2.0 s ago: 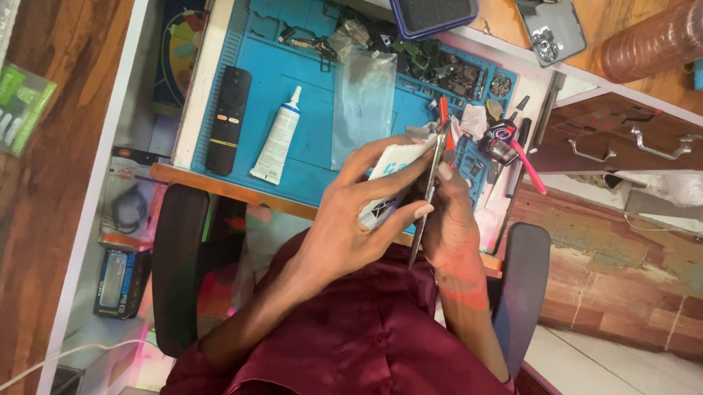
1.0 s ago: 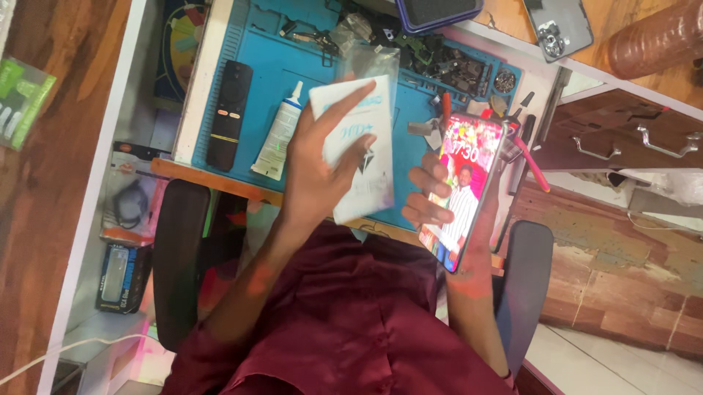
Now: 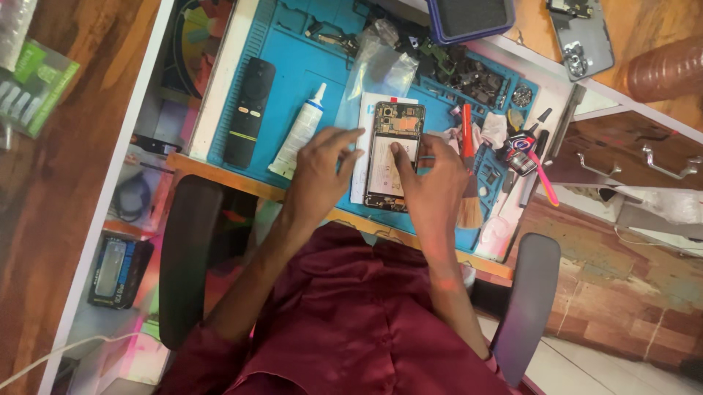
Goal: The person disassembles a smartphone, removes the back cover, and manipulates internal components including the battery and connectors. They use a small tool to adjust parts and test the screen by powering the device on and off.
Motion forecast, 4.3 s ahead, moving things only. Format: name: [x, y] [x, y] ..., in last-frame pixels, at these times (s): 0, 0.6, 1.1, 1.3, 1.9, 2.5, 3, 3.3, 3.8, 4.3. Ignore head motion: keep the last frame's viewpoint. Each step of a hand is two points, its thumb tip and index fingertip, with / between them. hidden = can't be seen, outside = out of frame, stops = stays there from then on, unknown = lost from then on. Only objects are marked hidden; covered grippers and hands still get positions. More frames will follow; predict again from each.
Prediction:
left hand: [363, 155]/[363, 130] [372, 172]/[365, 139] [369, 172]/[366, 137] [370, 169]/[365, 138] [371, 171]/[367, 135] [377, 179]/[369, 122] [375, 175]/[373, 125] [385, 178]/[379, 129] [372, 200]/[373, 189] [374, 192]/[368, 184]
right hand: [395, 146]/[411, 138] [384, 158]/[382, 128] [382, 157]/[379, 127] [384, 158]/[382, 129] [414, 180]/[416, 153] [405, 174]/[415, 151] [401, 179]/[410, 152] [407, 179]/[413, 152] [410, 170]/[423, 144] [409, 192]/[417, 175]

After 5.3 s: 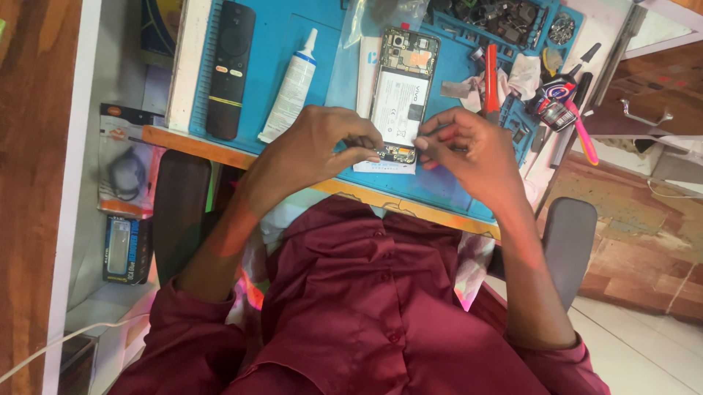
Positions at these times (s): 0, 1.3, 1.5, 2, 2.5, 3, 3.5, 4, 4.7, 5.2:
left hand: [376, 160]/[376, 143] [368, 148]/[364, 133] [364, 149]/[360, 134] [365, 146]/[361, 133] [373, 149]/[370, 131] [377, 150]/[372, 137] [375, 146]/[367, 135] [377, 156]/[373, 143] [381, 151]/[376, 137] [375, 142]/[370, 130]

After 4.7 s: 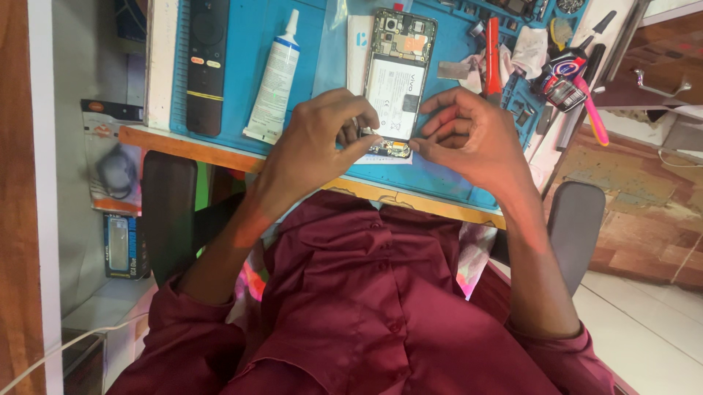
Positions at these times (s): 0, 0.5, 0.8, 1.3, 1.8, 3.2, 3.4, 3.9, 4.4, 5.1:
smartphone with back cover removed: [397, 84] [396, 84] [395, 82] [396, 80] [397, 83] [393, 82] [391, 75] [405, 92] [499, 218] [539, 285]
left hand: [378, 142]/[372, 127] [372, 132]/[366, 120] [371, 127]/[361, 115] [398, 151]/[397, 137] [400, 153]/[397, 143] [402, 144]/[418, 101] [401, 136]/[426, 86] [405, 113]/[425, 68] [479, 189]/[490, 126] [494, 246]/[506, 182]
right hand: [414, 147]/[427, 115] [413, 146]/[425, 114] [415, 142]/[426, 112] [415, 143]/[427, 111] [419, 145]/[425, 112] [412, 137]/[423, 109] [401, 148]/[426, 104] [433, 130]/[464, 74] [536, 187]/[568, 89] [573, 263]/[648, 159]

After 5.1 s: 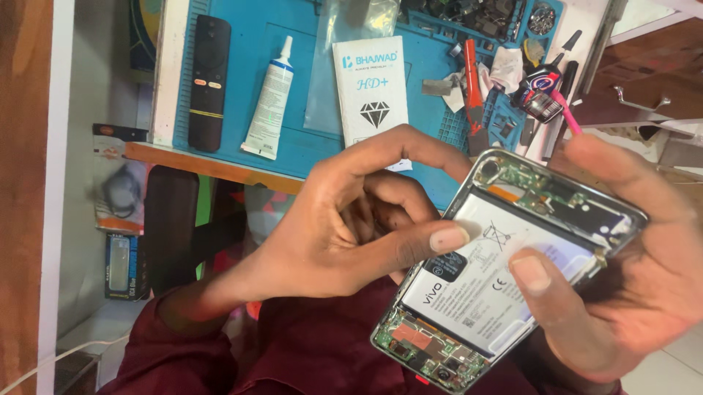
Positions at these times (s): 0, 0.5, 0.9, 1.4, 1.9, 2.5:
smartphone with back cover removed: [500, 272] [506, 284] [502, 282] [479, 264] [447, 244] [438, 232]
left hand: [453, 235]/[466, 179] [457, 256]/[462, 196] [452, 257]/[457, 199] [444, 216]/[463, 162] [422, 188]/[424, 157] [412, 182]/[416, 146]
right hand: [532, 252]/[592, 154] [521, 254]/[574, 154] [533, 254]/[593, 172] [525, 239]/[557, 158] [495, 199]/[526, 182] [490, 185]/[506, 178]

